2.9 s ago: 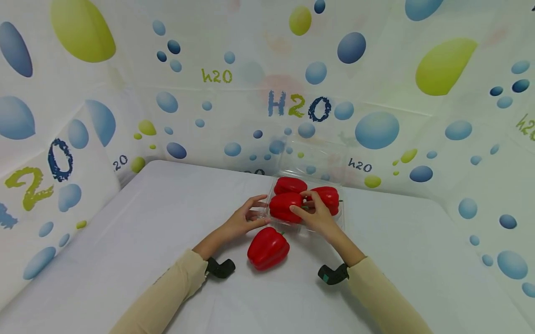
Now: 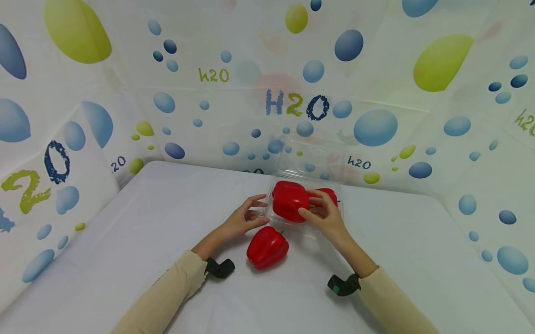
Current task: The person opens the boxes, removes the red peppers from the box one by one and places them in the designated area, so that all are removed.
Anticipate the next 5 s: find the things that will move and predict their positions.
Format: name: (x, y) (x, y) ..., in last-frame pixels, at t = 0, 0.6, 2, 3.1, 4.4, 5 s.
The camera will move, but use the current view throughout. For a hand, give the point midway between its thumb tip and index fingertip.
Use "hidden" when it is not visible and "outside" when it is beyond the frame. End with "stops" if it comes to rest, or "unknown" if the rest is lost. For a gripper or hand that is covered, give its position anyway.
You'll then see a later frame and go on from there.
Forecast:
red bell pepper: (291, 203) (296, 207) (303, 219) (308, 235) (304, 257) (303, 257)
right hand: (298, 201) (304, 203) (311, 217) (317, 230) (310, 247) (309, 249)

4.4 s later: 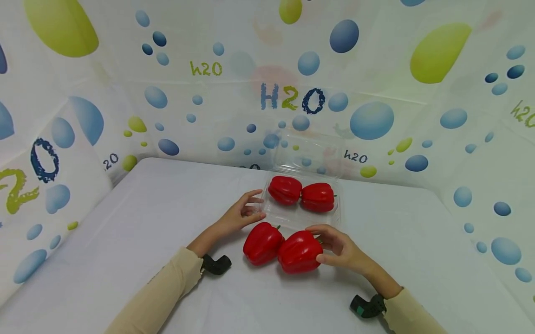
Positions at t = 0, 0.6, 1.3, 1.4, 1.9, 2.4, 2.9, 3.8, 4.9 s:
right hand: (306, 242) (305, 244) (303, 243) (303, 242) (304, 241) (305, 239) (307, 238) (310, 240) (318, 241)

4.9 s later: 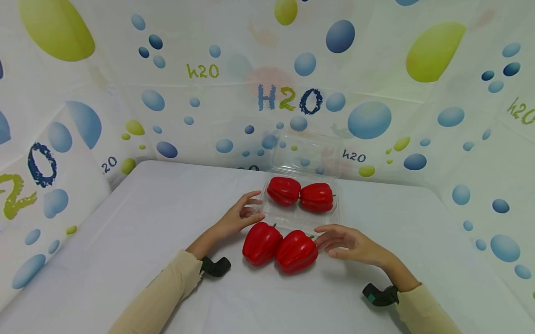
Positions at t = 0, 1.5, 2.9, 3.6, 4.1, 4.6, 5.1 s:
right hand: (316, 241) (324, 240) (332, 223) (334, 216) (332, 212) (329, 206) (327, 196)

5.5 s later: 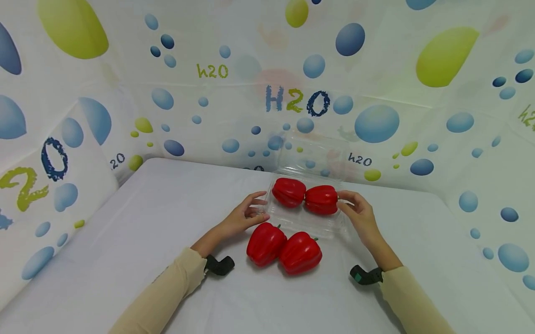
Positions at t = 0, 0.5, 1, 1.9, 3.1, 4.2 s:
red bell pepper: (322, 199) (322, 199) (321, 200) (321, 207) stops
right hand: (332, 195) (329, 198) (327, 199) (320, 205) (318, 211) (321, 204)

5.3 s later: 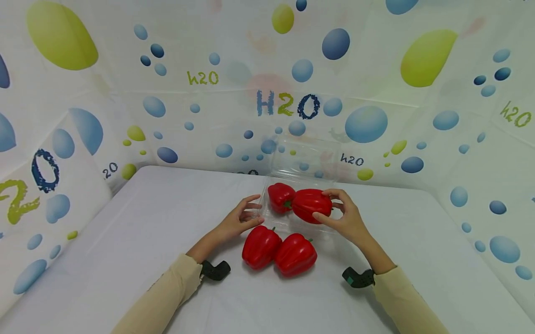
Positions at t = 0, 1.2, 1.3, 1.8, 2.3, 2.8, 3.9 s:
red bell pepper: (312, 206) (308, 207) (307, 207) (304, 210) (300, 214) (294, 220) (282, 234)
right hand: (313, 203) (310, 204) (310, 205) (308, 207) (303, 212) (297, 218) (285, 230)

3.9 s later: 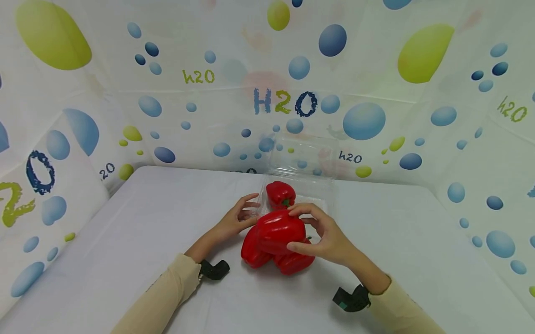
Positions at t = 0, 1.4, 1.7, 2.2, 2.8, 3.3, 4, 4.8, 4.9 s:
red bell pepper: (280, 233) (263, 260) (259, 267) (256, 273) (251, 286) (248, 292) (248, 296) stops
right hand: (283, 229) (265, 256) (262, 261) (258, 267) (252, 280) (249, 288) (247, 291) stops

